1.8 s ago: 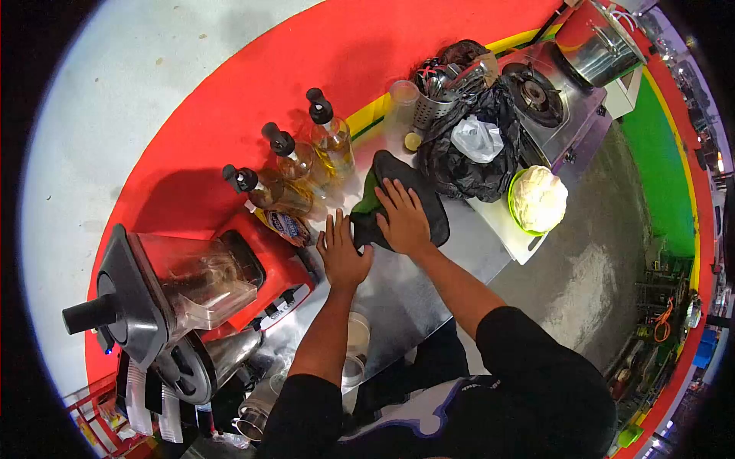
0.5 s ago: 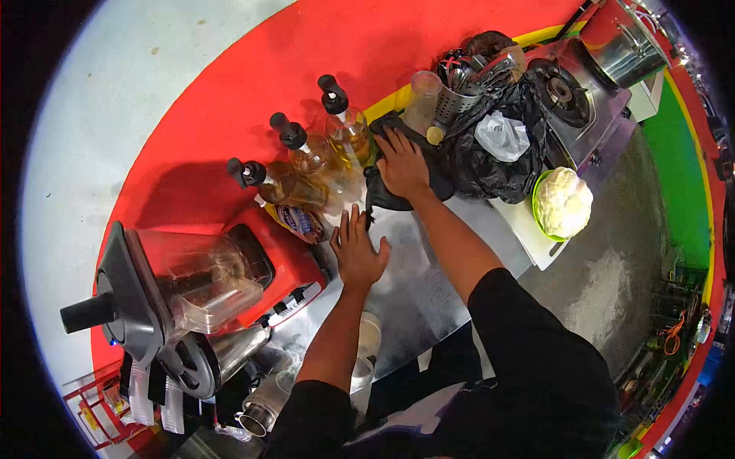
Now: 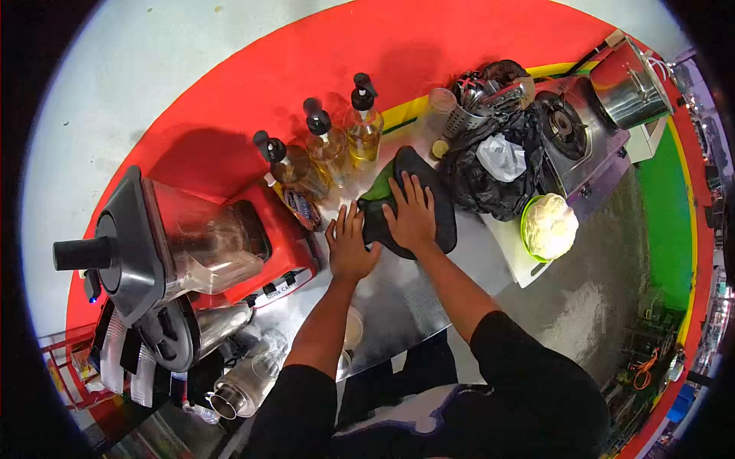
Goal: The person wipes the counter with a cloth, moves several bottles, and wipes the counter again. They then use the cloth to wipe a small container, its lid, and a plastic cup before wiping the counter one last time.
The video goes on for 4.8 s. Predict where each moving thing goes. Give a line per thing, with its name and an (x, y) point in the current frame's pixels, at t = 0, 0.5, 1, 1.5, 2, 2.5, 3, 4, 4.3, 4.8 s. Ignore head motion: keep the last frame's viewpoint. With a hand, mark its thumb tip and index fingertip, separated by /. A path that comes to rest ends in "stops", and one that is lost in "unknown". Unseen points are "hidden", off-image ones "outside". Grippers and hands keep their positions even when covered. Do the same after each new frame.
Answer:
black and green cloth: (408, 203) (403, 169) (423, 227) (419, 271) stops
small container of cream powder: (351, 328) (351, 328) (351, 328) (351, 328) (344, 326) (342, 323) (390, 275) (397, 155) (394, 145) (394, 147)
small container of dark powder: (342, 364) (342, 364) (342, 364) (342, 364) (338, 363) (333, 363) (368, 324) (368, 224) stops
left hand: (377, 239)/(360, 209) (377, 236)/(361, 207) (375, 249)/(362, 218) (331, 346)/(318, 319) (356, 369)/(322, 335) (354, 364)/(312, 348) (384, 325)/(340, 303) (380, 236)/(349, 196) (383, 238)/(359, 191) (378, 240)/(340, 207)
right hand: (386, 203)/(394, 175) (384, 161)/(388, 133) (402, 226)/(414, 198) (356, 308)/(357, 277) (355, 348)/(321, 312) (355, 341)/(323, 313) (400, 300)/(389, 254) (390, 171)/(408, 128) (388, 157)/(406, 116) (400, 216)/(401, 170)

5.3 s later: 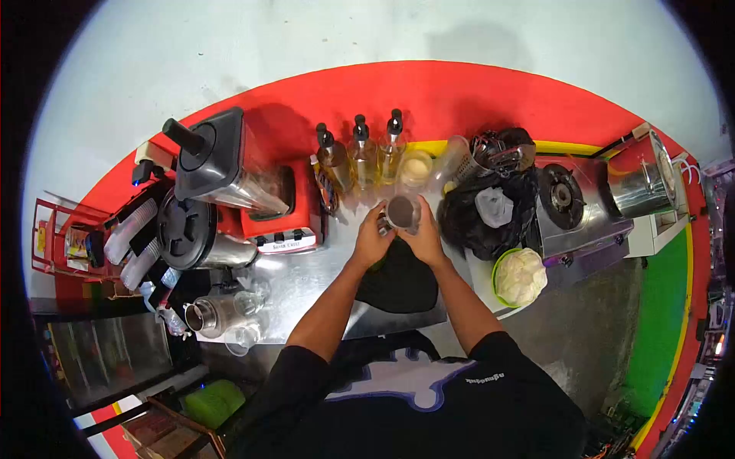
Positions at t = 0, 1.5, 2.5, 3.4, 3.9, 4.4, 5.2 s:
black and green cloth: (399, 279) (399, 279) (399, 279) (390, 287) (373, 273) (370, 228) (409, 182)
small container of dark powder: (402, 211) (423, 157) (421, 163) stops
tall clear plastic cup: (449, 164) (450, 158) (375, 241) (336, 265) (377, 181) (349, 180) (387, 192)
left hand: (396, 228)/(384, 197) (424, 206)/(425, 180) (385, 252)/(378, 239) (355, 303)/(323, 278) (403, 275)/(395, 229) (339, 246)/(324, 205) (356, 258)/(333, 191)
right hand: (398, 226)/(420, 192) (456, 156)/(457, 138) (421, 284)/(419, 258) (393, 265)/(394, 261) (374, 286)/(396, 234) (357, 244)/(350, 225) (413, 176)/(384, 162)

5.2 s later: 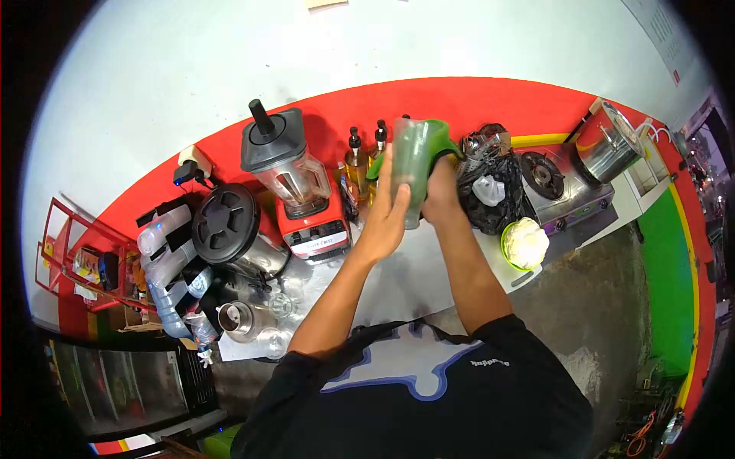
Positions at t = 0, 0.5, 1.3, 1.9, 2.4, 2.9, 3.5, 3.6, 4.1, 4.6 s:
black and green cloth: (427, 149) (407, 180) (423, 179) (443, 174) (418, 182) (441, 158) (399, 219) (397, 227) (403, 221) (397, 233)
tall clear plastic cup: (409, 170) (392, 136) (422, 152) (425, 165) (426, 158) (410, 167) (345, 177) (344, 177) (364, 172) (360, 190)
left hand: (408, 183)/(386, 144) (373, 158)/(364, 124) (406, 196)/(388, 175) (399, 203)/(388, 168) (401, 201)/(391, 182) (384, 218)/(387, 192) (288, 160)/(317, 144) (294, 153)/(319, 143) (331, 142)/(350, 139) (339, 165)/(354, 152)
right hand: (431, 140)/(409, 137) (385, 192)/(381, 174) (417, 156)/(419, 143) (444, 130)/(442, 129) (416, 160)/(409, 151) (432, 147)/(443, 129) (383, 236)/(384, 189) (381, 254)/(370, 208) (388, 250)/(372, 206) (391, 242)/(370, 199)

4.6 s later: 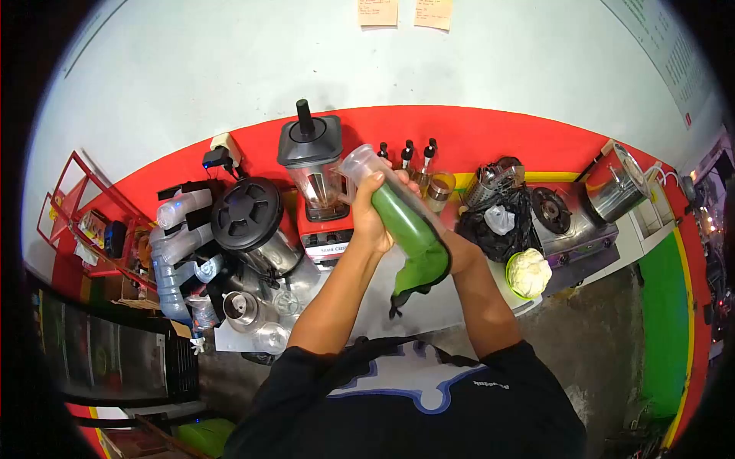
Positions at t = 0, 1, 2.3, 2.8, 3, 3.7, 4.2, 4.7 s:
black and green cloth: (416, 243) (411, 242) (413, 253) (420, 288) (428, 290) (425, 288) (423, 278) (444, 226)
tall clear plastic cup: (392, 196) (395, 205) (396, 226) (408, 252) (401, 262) (392, 260) stops
left hand: (377, 170)/(390, 162) (377, 183)/(393, 176) (390, 209)/(393, 208) (396, 230)/(405, 238) (390, 241)/(402, 258) (382, 251)/(402, 270) (403, 283)/(407, 291) (430, 272)/(426, 270)
right hand: (413, 247)/(397, 207) (419, 211)/(397, 192) (418, 258)/(405, 229) (431, 249)/(426, 252) (439, 254)/(440, 257) (439, 282)/(444, 279) (419, 297)/(424, 274) (442, 238)/(444, 223)

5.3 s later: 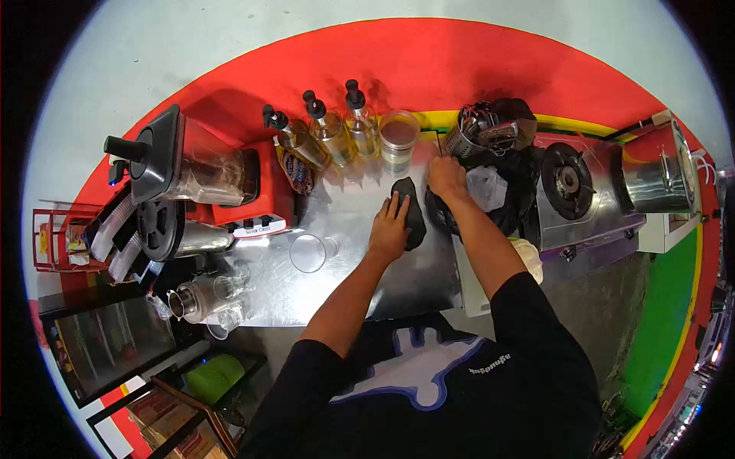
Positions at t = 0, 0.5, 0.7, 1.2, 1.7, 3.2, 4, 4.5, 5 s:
black and green cloth: (408, 212) (429, 154) (430, 143) (430, 177) (434, 145) (411, 186) (371, 194) (374, 203) (374, 203)
tiny yellow-capped bottle: (453, 173) (470, 181) (475, 185) (481, 195) (475, 201) (436, 146) (402, 122) stops
left hand: (407, 228)/(407, 192) (432, 178)/(431, 145) (437, 157)/(434, 130) (435, 192)/(440, 164) (446, 159)/(438, 129) (418, 202)/(417, 167) (392, 209)/(377, 173) (304, 219)/(300, 197) (290, 251)/(296, 237)
right hand: (436, 166)/(438, 160) (463, 185)/(472, 169) (466, 190)/(476, 175) (474, 198)/(484, 183) (471, 206)/(480, 190) (429, 152)/(438, 131) (403, 136)/(407, 100) (380, 203)/(381, 162) (318, 275)/(305, 229)

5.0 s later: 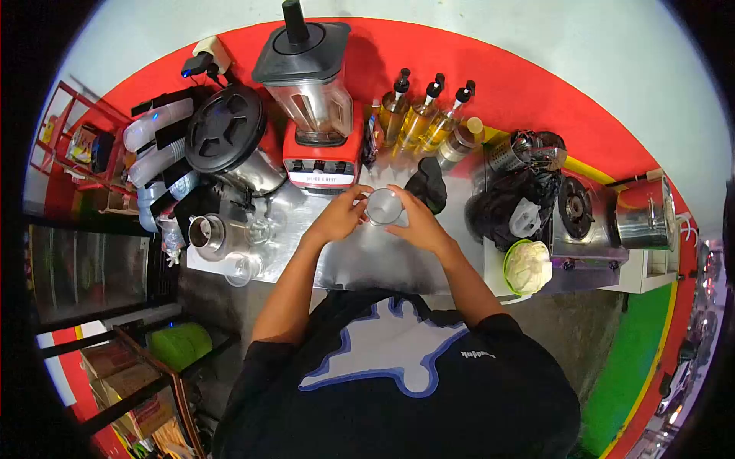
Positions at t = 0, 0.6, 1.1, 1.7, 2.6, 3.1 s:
black and green cloth: (427, 185) (427, 185) (427, 185) (427, 185) (437, 176) (466, 213)
tall clear plastic cup: (384, 208) (453, 195) (494, 154) stops
left hand: (367, 199)/(373, 190) (434, 187)/(448, 175) (478, 168)/(485, 143) (458, 172)/(466, 153) (378, 230)/(375, 204) (385, 251)/(390, 235)
right hand: (386, 228)/(390, 182) (449, 209)/(475, 179) (492, 161)/(517, 143) (494, 158)/(516, 138) (418, 199)/(420, 176) (450, 228)/(452, 211)

